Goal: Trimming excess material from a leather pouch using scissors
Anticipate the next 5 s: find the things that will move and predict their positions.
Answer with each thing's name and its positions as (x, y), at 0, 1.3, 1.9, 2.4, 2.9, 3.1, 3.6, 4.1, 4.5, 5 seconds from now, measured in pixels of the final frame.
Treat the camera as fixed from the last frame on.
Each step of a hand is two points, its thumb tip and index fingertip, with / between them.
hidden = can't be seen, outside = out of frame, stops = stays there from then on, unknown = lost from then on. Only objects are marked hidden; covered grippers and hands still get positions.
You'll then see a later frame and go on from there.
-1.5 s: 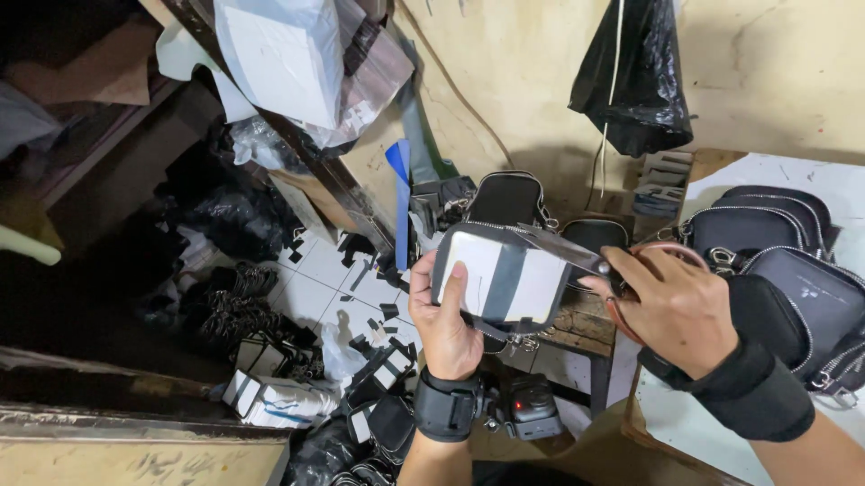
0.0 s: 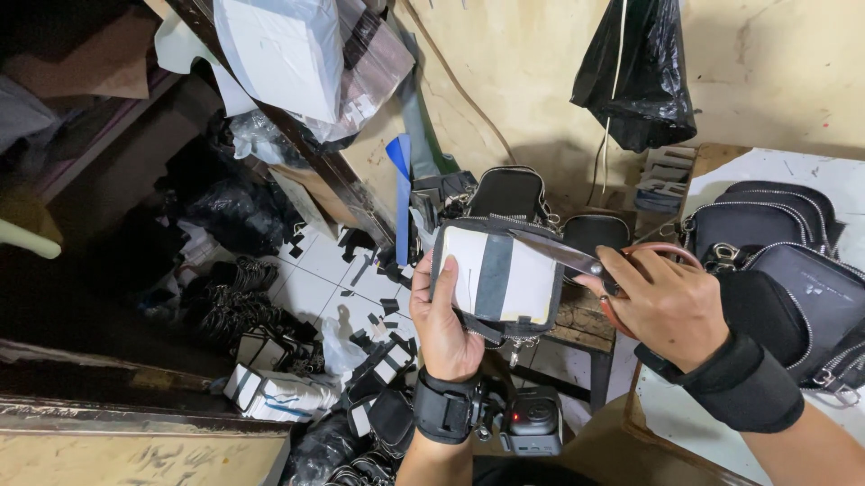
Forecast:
left hand: (446, 267)/(444, 249) (466, 274)/(454, 262) (471, 271)/(459, 258) stops

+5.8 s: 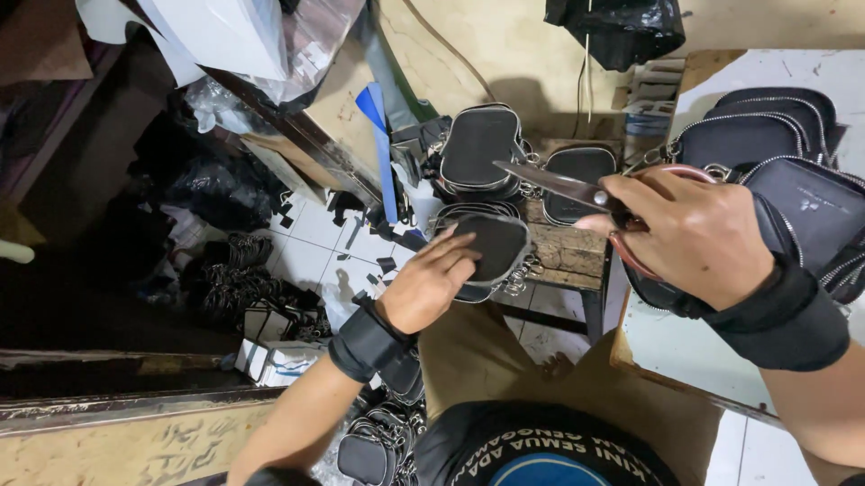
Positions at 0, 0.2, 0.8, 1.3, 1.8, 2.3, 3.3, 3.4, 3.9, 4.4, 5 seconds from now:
large scissors with reddish handles: (600, 198) (600, 199) (609, 193) (683, 157) (864, 85) outside (670, 178) (630, 202) (589, 232) (586, 235) (579, 238)
black zippered pouch panel with white backing: (487, 248) (478, 261) (466, 250) (476, 242) (461, 239) stops
black zippered pouch panel with white backing: (803, 216) (803, 216) (803, 216) (803, 216) (803, 216) (803, 216) (514, 204) (503, 207) (491, 242) (503, 247) (509, 258)
left hand: (469, 275)/(469, 265) (447, 293)/(452, 280) (451, 279)/(451, 265) (452, 277)/(465, 257) (463, 283)/(472, 241) (616, 314)/(637, 242) (496, 241)/(497, 211) (490, 252)/(491, 221) (480, 265)/(483, 235) (484, 270)/(489, 241) (486, 272)/(491, 242)
right hand: (588, 213)/(613, 182) (591, 213)/(615, 183) (603, 207)/(624, 178) (656, 185)/(692, 145) (780, 115)/outside (801, 98)/outside (658, 213)/(683, 162) (623, 233)/(643, 182) (619, 241)/(597, 212) (617, 248)/(594, 212) (612, 244)/(591, 220)

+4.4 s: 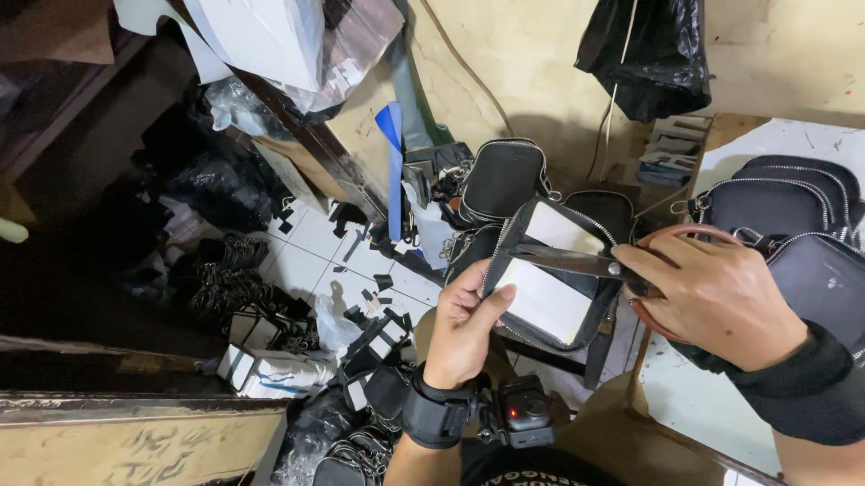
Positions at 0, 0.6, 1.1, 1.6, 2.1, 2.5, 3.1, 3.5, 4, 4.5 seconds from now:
large scissors with reddish handles: (614, 269) (606, 271) (635, 258) (619, 266) (604, 268) (592, 282) (630, 255) (623, 266) (621, 258) (632, 238)
black zippered pouch panel with white backing: (550, 274) (553, 285) (548, 281) (547, 285) (545, 250) (532, 241) (527, 272) (516, 286) (512, 255) (492, 237)
left hand: (509, 293)/(516, 265) (511, 295)/(517, 266) (492, 305)/(500, 267) (491, 307)/(498, 269) (516, 301)/(509, 265) (523, 302)/(514, 267) (485, 291)/(473, 250) (468, 283)/(461, 242) (463, 261)/(456, 236) (462, 259)/(470, 239)
right hand: (643, 285)/(625, 248) (638, 280)/(621, 254) (661, 271)/(648, 240) (643, 275)/(630, 250) (622, 287)/(615, 250) (604, 302)/(600, 266) (645, 264)/(639, 234) (650, 279)/(630, 246) (598, 274)/(621, 246) (602, 263)/(633, 230)

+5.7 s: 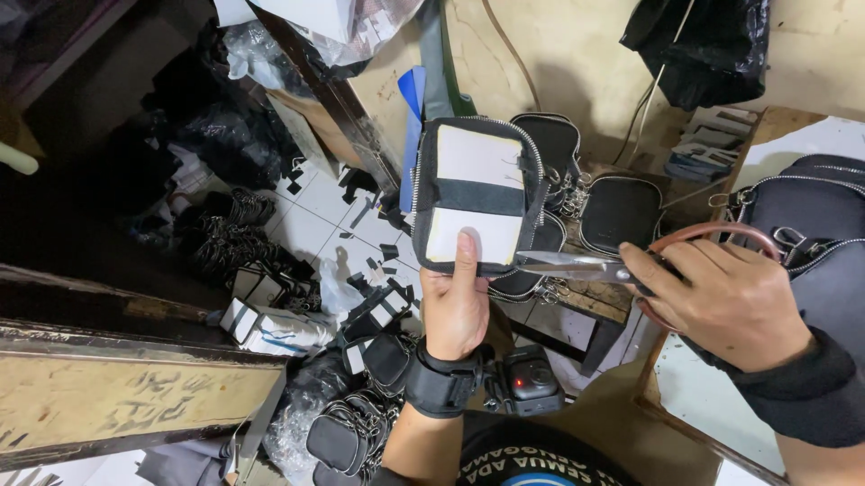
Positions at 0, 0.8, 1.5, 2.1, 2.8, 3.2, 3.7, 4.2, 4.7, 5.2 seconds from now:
large scissors with reddish handles: (622, 273) (642, 261) (626, 266) (651, 253) (637, 261) (634, 262) (649, 258) (648, 260) (644, 261) (638, 264)
black zippered pouch panel with white backing: (476, 197) (466, 200) (478, 208) (477, 208) (484, 213) stops
right hand: (659, 277)/(633, 242) (638, 260)/(665, 259) (620, 274)/(644, 243) (664, 255)/(670, 228) (666, 273)/(650, 238) (647, 266)/(648, 240) (673, 260)/(666, 232) (672, 261)/(666, 228) (670, 262)/(662, 230) (664, 266)/(655, 235)

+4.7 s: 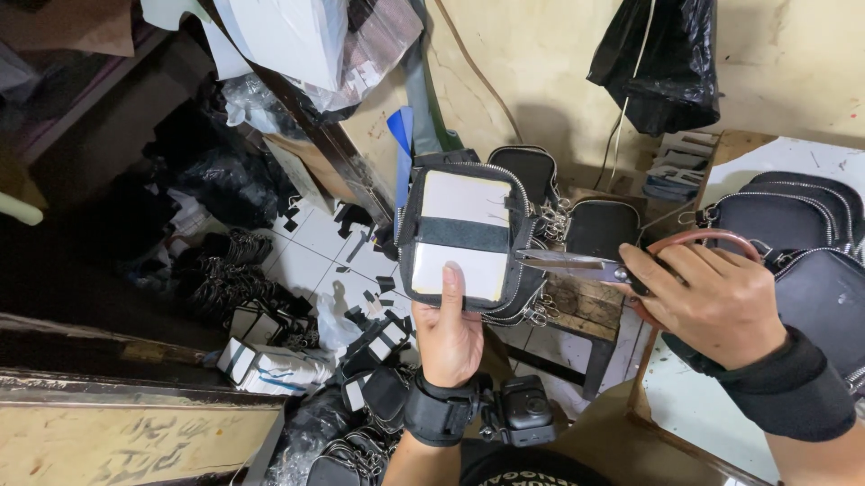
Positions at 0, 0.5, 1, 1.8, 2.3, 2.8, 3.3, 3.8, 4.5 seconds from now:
large scissors with reddish handles: (619, 273) (614, 276) (622, 272) (635, 272) (645, 261) (642, 268) (639, 279) (631, 286) (627, 288)
black zippered pouch panel with white backing: (462, 236) (467, 239) (467, 240) (470, 241) (475, 245) (479, 247) (490, 255) (489, 260) (487, 266)
left hand: (449, 275)/(449, 245) (451, 276)/(454, 248) (453, 276)/(454, 249) (451, 288)/(445, 256) (456, 292)/(448, 261) (455, 291)/(452, 256) (456, 289)/(460, 255) (450, 286)/(458, 258) (447, 284)/(458, 259)
right hand: (643, 273)/(632, 243) (637, 276)/(625, 247) (614, 273)/(636, 255) (626, 288)/(642, 254) (645, 261)/(661, 248) (646, 270)/(651, 241) (652, 285)/(638, 248) (648, 284)/(633, 254) (643, 290)/(625, 257)

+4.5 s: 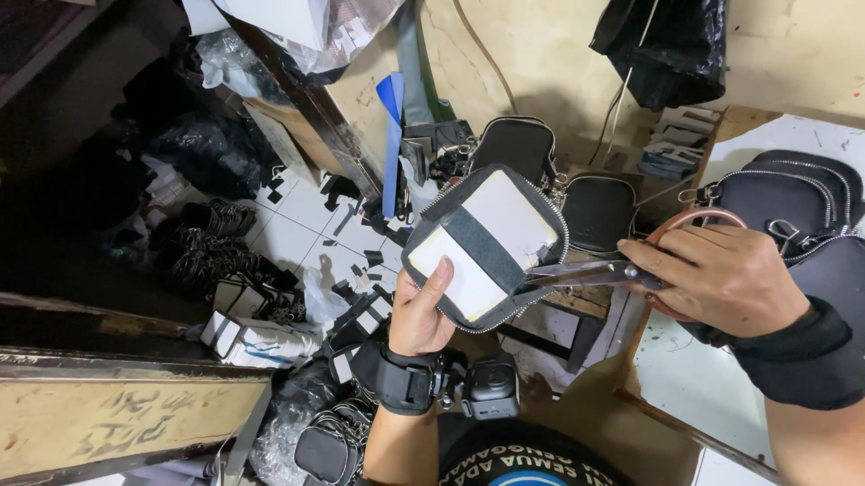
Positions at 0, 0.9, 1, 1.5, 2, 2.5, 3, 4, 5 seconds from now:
large scissors with reddish handles: (630, 273) (669, 219) (670, 220) (656, 213) (669, 215) (674, 208) (694, 200) outside outside
black zippered pouch panel with white backing: (485, 248) (505, 230) (516, 231) (569, 267) (578, 258) (543, 223) (501, 243) (526, 247) (526, 247)
left hand: (443, 268)/(454, 240) (466, 263)/(477, 247) (486, 269)/(493, 255) (544, 307)/(568, 274) (548, 308)/(568, 276) (496, 250)/(500, 230) (483, 274)/(499, 250) (494, 309)/(510, 250) (717, 327)/(756, 303)
right hand: (645, 274)/(629, 241) (644, 243)/(679, 207) (640, 244)/(667, 211) (630, 244)/(627, 216) (637, 241)/(641, 212) (641, 229)/(648, 199) (656, 225)/(676, 197) outside outside

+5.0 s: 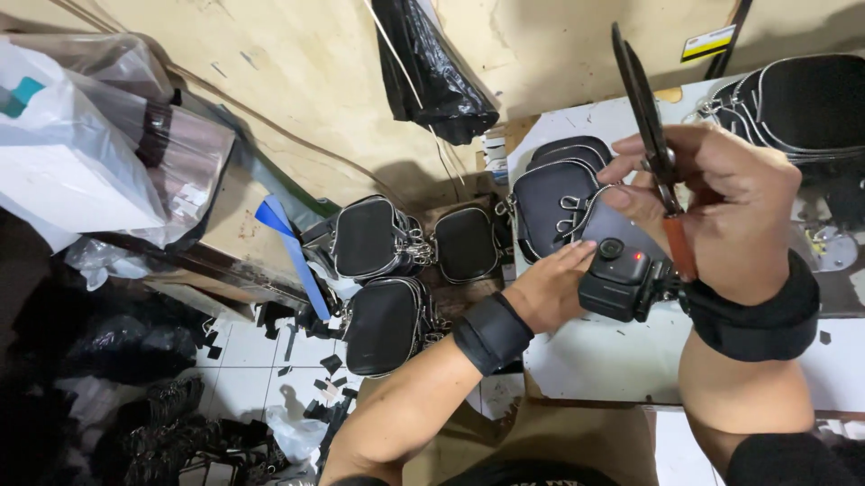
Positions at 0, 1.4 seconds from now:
large scissors with reddish handles: (661, 169) (472, 264)
black zippered pouch panel with white backing: (620, 232) (272, 344)
left hand: (590, 300)/(606, 266) (345, 348)/(345, 323)
right hand: (601, 199)/(628, 147) (458, 288)/(464, 252)

